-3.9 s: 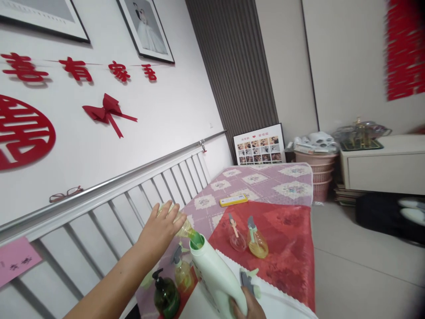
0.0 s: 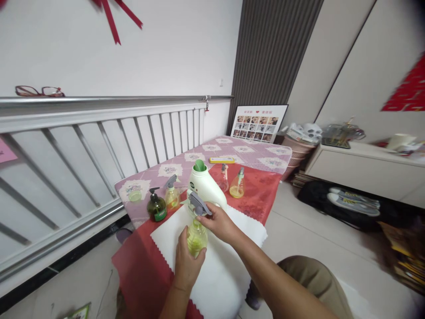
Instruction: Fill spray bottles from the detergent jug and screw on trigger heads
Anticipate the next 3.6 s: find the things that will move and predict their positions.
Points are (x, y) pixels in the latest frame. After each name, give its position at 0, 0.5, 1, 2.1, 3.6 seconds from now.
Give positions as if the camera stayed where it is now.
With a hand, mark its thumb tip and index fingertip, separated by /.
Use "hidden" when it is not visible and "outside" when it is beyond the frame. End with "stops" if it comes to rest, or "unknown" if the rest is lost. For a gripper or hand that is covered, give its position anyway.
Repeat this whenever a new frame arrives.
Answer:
yellow-green spray bottle: (197, 238) (196, 240) (196, 241) (196, 248) (199, 239)
grey trigger spray head: (199, 206) (199, 213) (198, 216) (199, 223) (201, 225)
left hand: (199, 247)/(186, 226) (200, 247)/(187, 226) (200, 248)/(187, 227) (201, 250)/(194, 231) (201, 231)/(198, 221)
right hand: (196, 217)/(195, 211) (199, 225)/(196, 220) (196, 226)/(196, 221) (193, 231)/(197, 226) (194, 242)/(197, 224)

